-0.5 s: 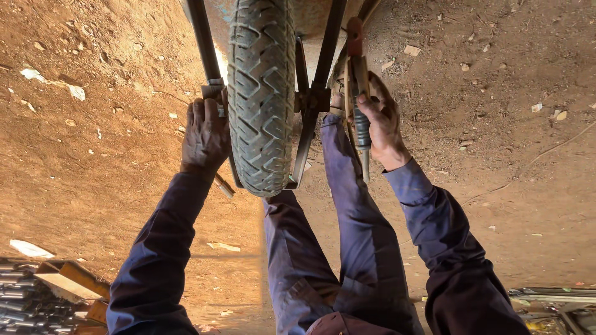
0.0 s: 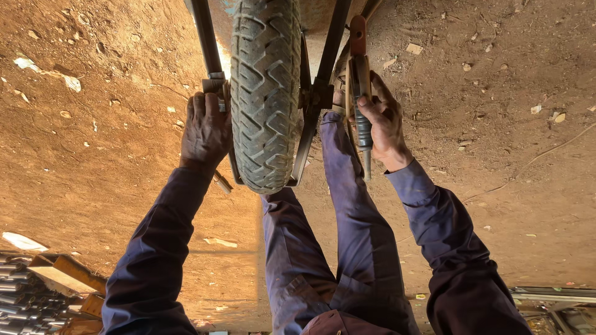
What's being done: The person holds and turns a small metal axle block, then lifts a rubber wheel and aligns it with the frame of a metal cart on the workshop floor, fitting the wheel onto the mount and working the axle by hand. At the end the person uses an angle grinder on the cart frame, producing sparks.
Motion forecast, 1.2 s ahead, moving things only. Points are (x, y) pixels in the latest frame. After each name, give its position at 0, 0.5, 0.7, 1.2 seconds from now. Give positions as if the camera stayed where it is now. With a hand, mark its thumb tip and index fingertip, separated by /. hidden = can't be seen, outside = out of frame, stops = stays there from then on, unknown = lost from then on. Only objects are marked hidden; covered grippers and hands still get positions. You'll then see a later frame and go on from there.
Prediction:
right hand: (365, 102)/(369, 70) (359, 105)/(370, 70) (356, 107)/(371, 70) (352, 111)/(371, 75)

